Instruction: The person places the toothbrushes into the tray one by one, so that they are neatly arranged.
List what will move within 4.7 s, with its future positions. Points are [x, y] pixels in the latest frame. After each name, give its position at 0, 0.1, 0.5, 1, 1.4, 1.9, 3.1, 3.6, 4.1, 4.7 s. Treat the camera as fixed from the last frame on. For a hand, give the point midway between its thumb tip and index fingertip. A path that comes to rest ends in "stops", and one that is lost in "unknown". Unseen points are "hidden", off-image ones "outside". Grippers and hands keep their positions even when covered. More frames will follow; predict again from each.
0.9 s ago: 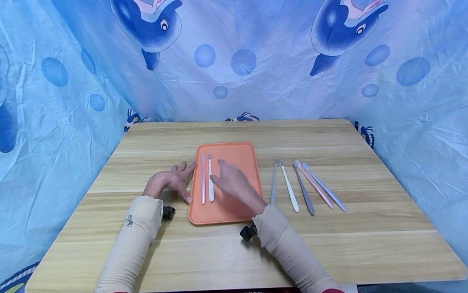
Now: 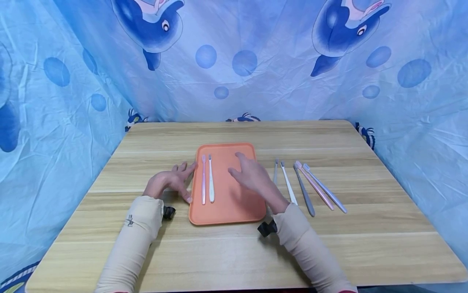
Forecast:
right hand: [228, 161] [230, 160] [240, 157] [252, 154] [262, 152] [274, 151] [302, 157] [312, 160] [321, 166] [327, 181]

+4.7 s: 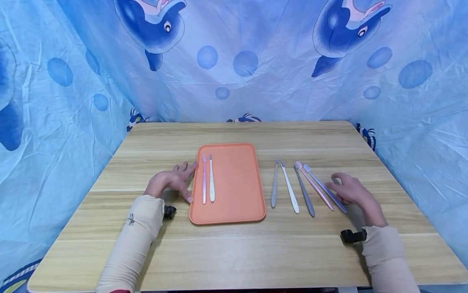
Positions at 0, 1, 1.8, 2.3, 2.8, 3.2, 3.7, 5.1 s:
lavender-blue toothbrush: [325, 188] [325, 188] [335, 184] [335, 182] [331, 174] [320, 165] [307, 158] [277, 149]
right hand: [327, 181] [330, 189] [331, 188] [330, 185] [325, 176] [314, 167] [303, 160] [271, 150]

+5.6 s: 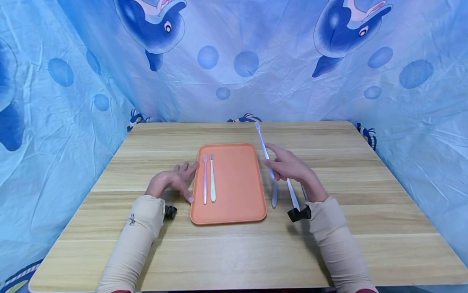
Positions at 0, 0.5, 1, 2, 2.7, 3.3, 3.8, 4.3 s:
lavender-blue toothbrush: [265, 151] [252, 151] [239, 154] [221, 163] [220, 172] [219, 176] stops
right hand: [259, 152] [244, 153] [231, 156] [214, 165] [212, 179] stops

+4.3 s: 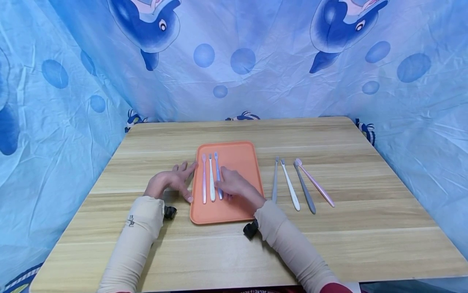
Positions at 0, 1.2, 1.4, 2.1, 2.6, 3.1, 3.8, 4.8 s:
right hand: [211, 182] [222, 156] [228, 152] [253, 142] [279, 138] [298, 142] [314, 157] [318, 177]

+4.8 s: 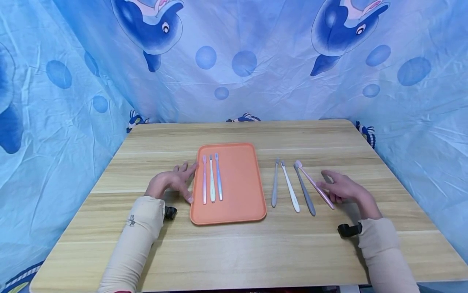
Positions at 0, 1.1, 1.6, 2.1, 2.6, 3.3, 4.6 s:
pink toothbrush: [316, 185] [322, 183] [324, 182] [324, 177] [318, 171] [306, 161] [277, 151]
right hand: [318, 178] [318, 183] [319, 182] [320, 176] [313, 170] [300, 160] [269, 149]

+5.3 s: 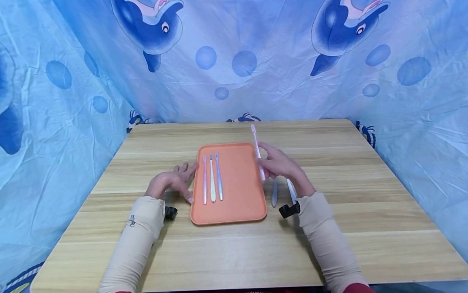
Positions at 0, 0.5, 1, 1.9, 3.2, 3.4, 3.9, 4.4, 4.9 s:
pink toothbrush: [258, 152] [245, 155] [233, 161] [228, 173] stops
right hand: [251, 151] [237, 154] [226, 160] [220, 174] [220, 178] [221, 174] [225, 164] [239, 161] [264, 156]

